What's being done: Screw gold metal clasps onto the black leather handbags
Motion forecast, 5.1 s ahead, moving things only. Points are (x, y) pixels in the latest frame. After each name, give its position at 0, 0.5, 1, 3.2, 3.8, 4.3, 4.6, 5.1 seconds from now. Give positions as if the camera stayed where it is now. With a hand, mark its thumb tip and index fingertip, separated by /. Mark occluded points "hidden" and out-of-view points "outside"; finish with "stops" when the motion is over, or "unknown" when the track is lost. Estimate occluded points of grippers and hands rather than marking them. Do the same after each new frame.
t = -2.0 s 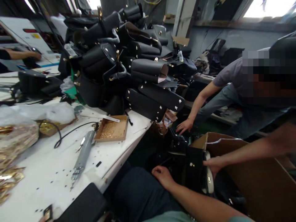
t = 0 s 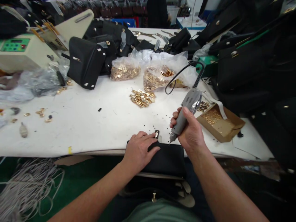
grey electric screwdriver: (185, 114) (191, 113) (213, 109) (224, 110) (229, 112) (187, 119) (184, 120) (184, 121)
left hand: (158, 148)/(158, 142) (157, 148)/(157, 135) (158, 148)/(159, 141) (157, 144)/(159, 139) (159, 145)/(159, 139) stops
right hand: (185, 109)/(179, 111) (186, 111)/(184, 109) (196, 108)/(198, 110) (210, 105)/(212, 108) (216, 106)/(217, 109) (180, 112)/(178, 117) (175, 113)/(175, 118) (174, 114)/(173, 120)

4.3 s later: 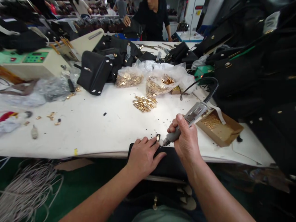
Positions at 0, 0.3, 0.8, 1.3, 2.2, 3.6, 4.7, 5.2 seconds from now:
grey electric screwdriver: (186, 122) (183, 123) (183, 124) (184, 124) (185, 124) (181, 119) (172, 120) (186, 115)
right hand: (179, 116)/(178, 120) (175, 116)/(175, 121) (174, 117)/(174, 123) (173, 119)/(174, 124) (174, 119)/(174, 124) (169, 115)/(171, 119) (159, 118)/(163, 120) (182, 104)/(183, 110)

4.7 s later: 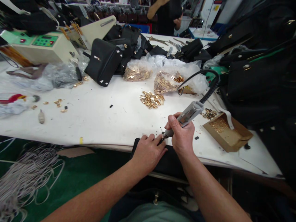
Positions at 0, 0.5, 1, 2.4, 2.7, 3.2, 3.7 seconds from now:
grey electric screwdriver: (184, 119) (199, 115) (190, 123) (233, 149) (236, 160) (207, 150) (218, 141)
right hand: (170, 116)/(173, 118) (196, 103)/(195, 109) (188, 111)/(185, 118) (246, 138)/(222, 135) (253, 146)/(223, 140) (225, 136)/(204, 137) (217, 126)/(206, 121)

